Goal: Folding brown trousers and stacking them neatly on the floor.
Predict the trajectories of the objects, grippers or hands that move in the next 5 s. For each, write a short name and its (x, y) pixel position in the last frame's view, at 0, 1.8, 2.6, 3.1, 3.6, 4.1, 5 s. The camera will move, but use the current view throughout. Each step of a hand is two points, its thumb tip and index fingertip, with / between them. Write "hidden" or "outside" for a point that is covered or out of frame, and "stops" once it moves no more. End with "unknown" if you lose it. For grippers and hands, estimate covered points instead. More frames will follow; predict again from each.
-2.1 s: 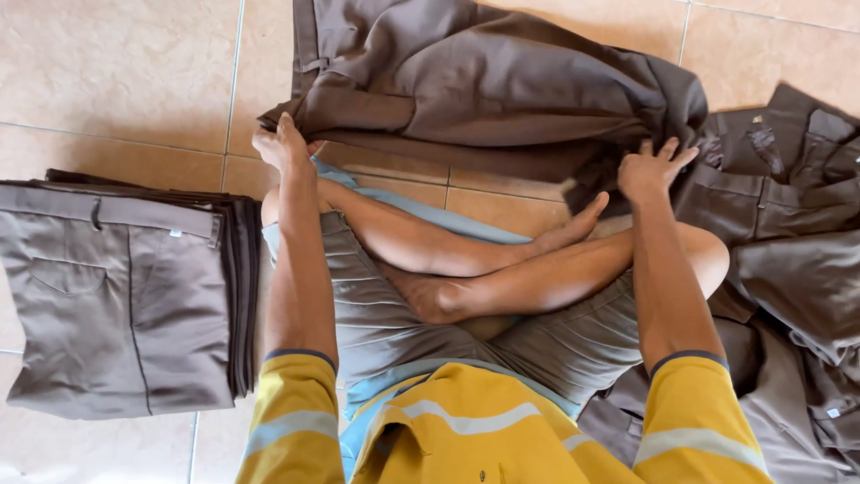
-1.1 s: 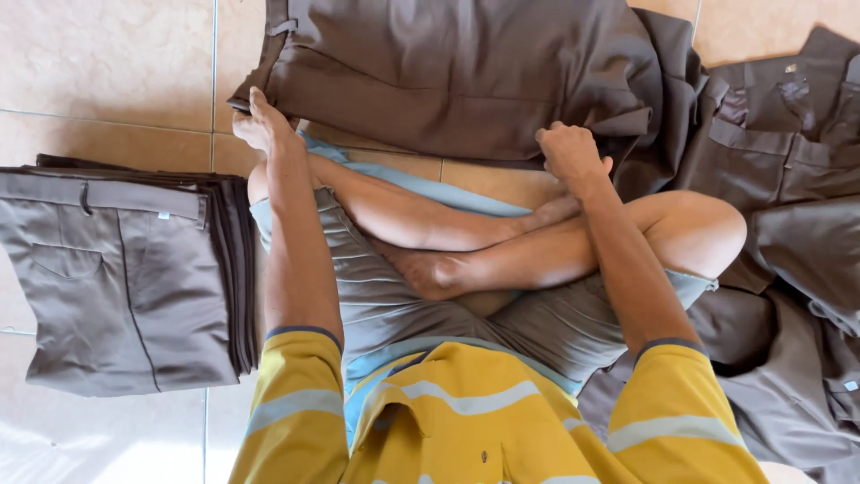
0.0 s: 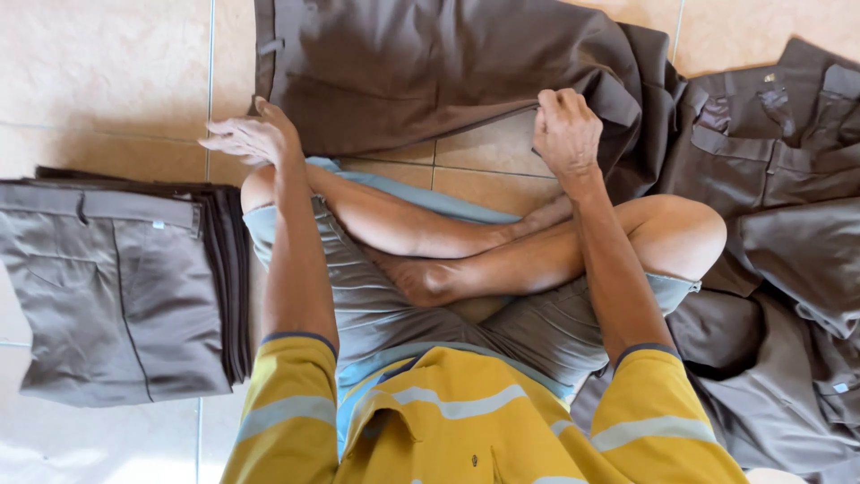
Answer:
brown trousers: (450, 67) (408, 74) (405, 63) (383, 25) (390, 72) (407, 68) (414, 77)
left hand: (261, 97)/(230, 117) (242, 118)/(251, 104) (251, 110)/(259, 95) (217, 32)/(220, 17) (256, 143)/(258, 119) (392, 150)/(397, 123) (404, 158)/(406, 136)
right hand: (550, 111)/(548, 110) (556, 120)/(549, 123) (657, 83)/(651, 73) (728, 42)/(726, 23) (543, 153)/(536, 155) (567, 122)/(576, 126) (530, 134)/(528, 112)

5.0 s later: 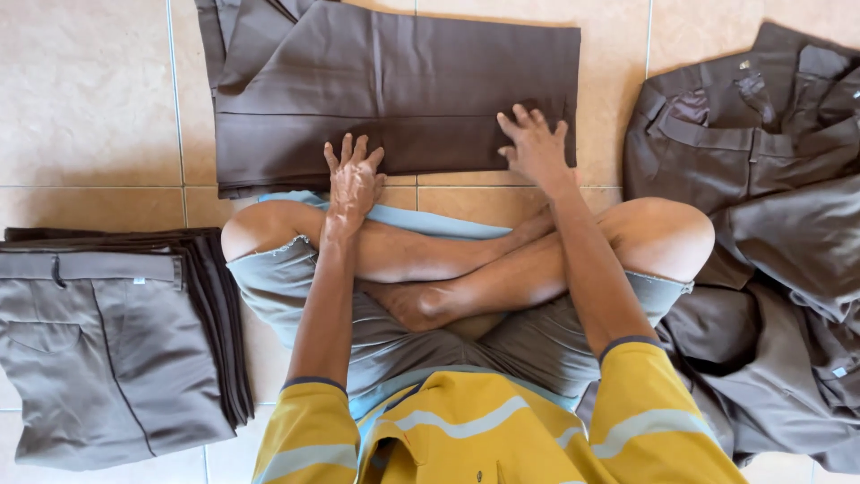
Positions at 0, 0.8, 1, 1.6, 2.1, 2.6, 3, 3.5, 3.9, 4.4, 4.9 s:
brown trousers: (383, 97) (385, 96) (386, 97) (365, 94) (410, 104) (409, 101) (342, 110) (348, 102) (416, 97) (423, 91) (422, 89)
left hand: (384, 179)/(382, 156) (381, 178)/(388, 173) (381, 178)/(386, 170) (400, 182)/(393, 166) (479, 205)/(475, 174) (482, 204)/(480, 172) (479, 206)/(483, 182) (488, 213)/(488, 191) (470, 191)/(464, 184) (490, 147)/(471, 132) (454, 140)/(439, 116)
right hand: (509, 142)/(504, 119) (541, 116)/(547, 101) (566, 109)/(585, 103) (524, 101)/(540, 99) (591, 115)/(634, 99) (565, 102)/(568, 91) (454, 104)/(435, 88) (501, 105)/(508, 107) (585, 120)/(618, 101) (530, 122)/(532, 122) (530, 129)/(534, 119)

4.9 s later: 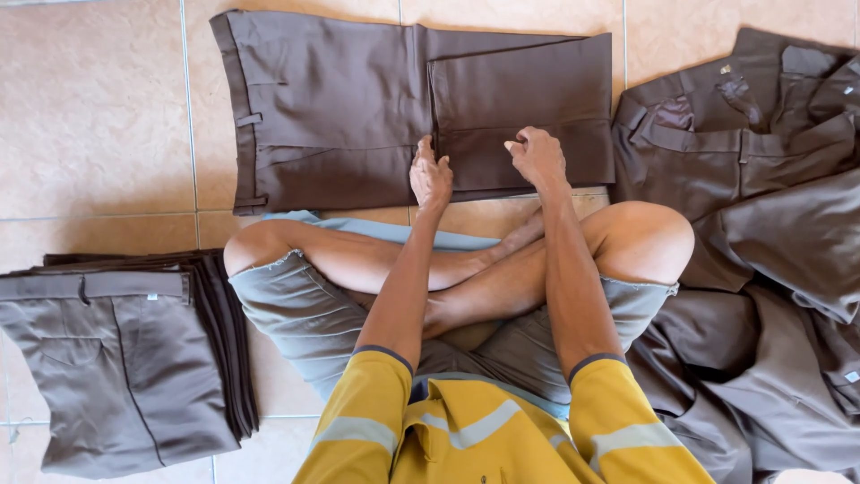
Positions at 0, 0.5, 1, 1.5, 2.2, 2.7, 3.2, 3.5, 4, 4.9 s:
brown trousers: (410, 114) (366, 117) (348, 130) (357, 124) (374, 124) (399, 139) (347, 119) (394, 111) (407, 106) (401, 117)
left hand: (444, 160)/(428, 139) (367, 151)/(357, 141) (338, 160)/(301, 150) (380, 155)/(372, 151) (401, 164)/(394, 153) (434, 179)/(440, 178) (428, 210)/(427, 197) (461, 216)/(461, 210) (345, 124)/(335, 131) (326, 147)/(302, 141)
right hand: (512, 146)/(518, 137) (535, 126)/(546, 123) (523, 134)/(544, 132) (543, 119)/(555, 123) (575, 133)/(583, 131) (574, 79)/(584, 79) (414, 133)/(423, 129) (497, 139)/(508, 140) (512, 144)/(511, 149) (475, 152)/(482, 125)

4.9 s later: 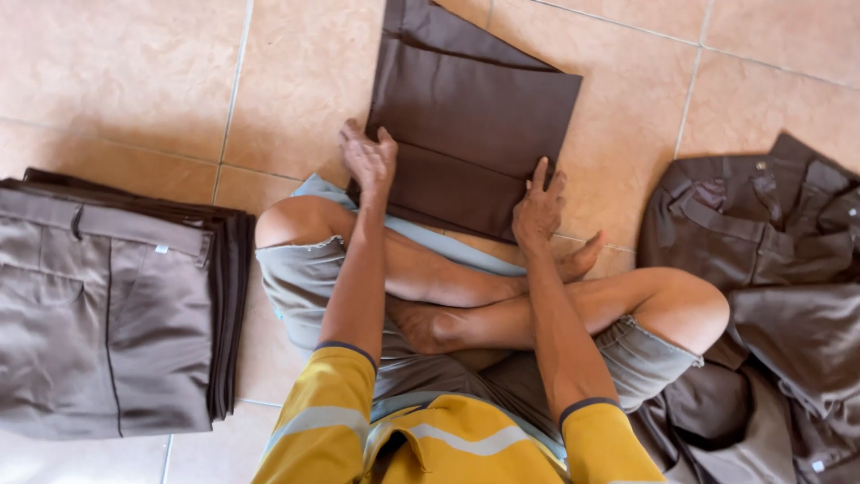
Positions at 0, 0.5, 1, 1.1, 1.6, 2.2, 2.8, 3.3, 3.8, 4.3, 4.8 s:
brown trousers: (468, 128) (470, 134) (423, 114) (418, 74) (503, 137) (503, 134) (502, 129) (494, 133) (504, 133) (503, 128) (508, 138)
left hand: (379, 135)/(356, 122) (396, 121)/(382, 113) outside/(493, 10) (541, 58)/(540, 63) (467, 207)/(465, 191) (465, 227)/(465, 208) (390, 166)/(384, 151) (425, 176)/(413, 166) (383, 143)/(377, 153) (378, 143)/(381, 151) (375, 142)/(379, 154)
right hand: (532, 183)/(548, 159) (539, 180)/(563, 161) (504, 212)/(507, 202) (523, 211)/(508, 203) (512, 207)/(527, 208) (538, 208)/(558, 212) (525, 214)/(533, 189) (506, 205)/(525, 177) (496, 259)/(508, 240) (504, 269)/(512, 244) (510, 248)/(502, 248)

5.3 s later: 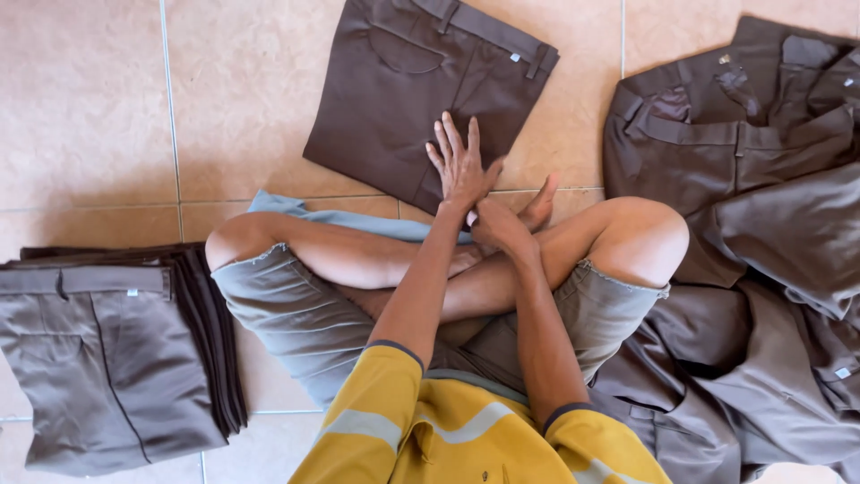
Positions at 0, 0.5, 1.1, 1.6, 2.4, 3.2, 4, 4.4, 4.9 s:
brown trousers: (423, 94) (417, 91) (394, 103) (408, 108) (409, 108) (404, 114) (390, 113) (408, 119) (397, 108)
left hand: (503, 166)/(474, 119) (434, 202)/(444, 144) (377, 166)/(367, 156) (399, 190)/(367, 138) (377, 131)/(339, 103) (383, 139)/(338, 110) (385, 141)/(342, 110) (383, 141)/(337, 110) (342, 113)/(307, 93)
right hand: (474, 226)/(477, 222) (489, 178)/(488, 180) (459, 161)/(487, 167) (495, 162)/(510, 157) (466, 150)/(496, 127) (418, 175)/(432, 137) (464, 155)/(469, 129) (488, 143)/(502, 149) (443, 139)/(473, 106)

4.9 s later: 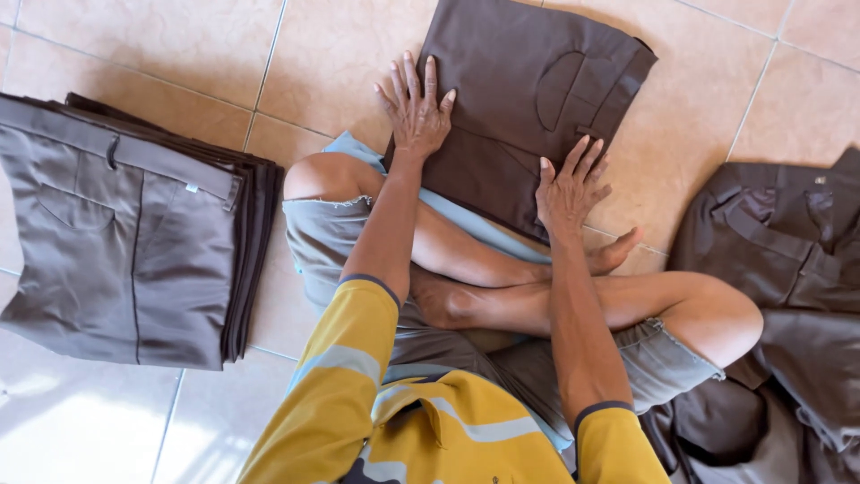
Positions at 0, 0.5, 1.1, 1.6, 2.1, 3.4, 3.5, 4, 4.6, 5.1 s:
brown trousers: (513, 110) (522, 110) (525, 113) (519, 116) (523, 119) (528, 117) (523, 127) (262, 177) (71, 274) (80, 265)
left hand: (454, 92)/(429, 58) (454, 90)/(431, 59) (439, 100)/(413, 93) (441, 97)/(412, 96) (439, 106)/(418, 90) (444, 109)/(429, 96) (439, 111)/(427, 97) (138, 244)/(135, 231) (66, 378)/(83, 361) (121, 329)/(55, 350)
right hand: (546, 158)/(587, 138) (554, 150)/(590, 129) (593, 144)/(603, 164) (593, 147)/(602, 166) (582, 156)/(607, 162) (597, 145)/(608, 141) (602, 140)/(614, 131) (385, 118)/(392, 108) (109, 157)/(94, 127) (158, 194)/(115, 174)

